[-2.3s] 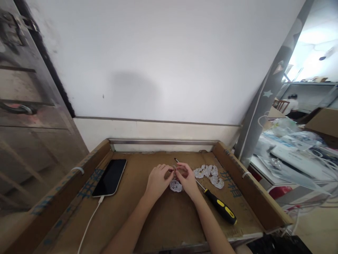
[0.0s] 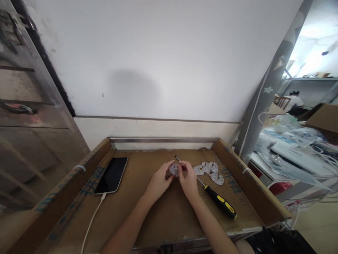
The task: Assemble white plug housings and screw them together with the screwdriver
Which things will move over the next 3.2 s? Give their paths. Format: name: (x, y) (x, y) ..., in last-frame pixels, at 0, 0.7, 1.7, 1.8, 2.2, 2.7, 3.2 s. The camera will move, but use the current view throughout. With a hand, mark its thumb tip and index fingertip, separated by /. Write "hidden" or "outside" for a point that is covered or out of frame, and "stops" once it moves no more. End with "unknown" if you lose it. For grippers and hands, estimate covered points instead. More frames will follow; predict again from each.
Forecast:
clear plastic plug housing: (176, 171) (175, 172) (173, 171) (173, 170) (172, 171) (171, 172) (171, 176)
left hand: (171, 176)/(174, 162) (172, 173)/(174, 164) (170, 167)/(170, 159) (170, 166)/(171, 161) (171, 166)/(172, 165) (171, 167)/(172, 168) (169, 167)/(170, 168)
right hand: (179, 167)/(177, 164) (179, 167)/(177, 165) (175, 167)/(174, 164) (175, 166)/(174, 164) (175, 167)/(173, 166) (173, 167)/(170, 167) (175, 173)/(174, 169)

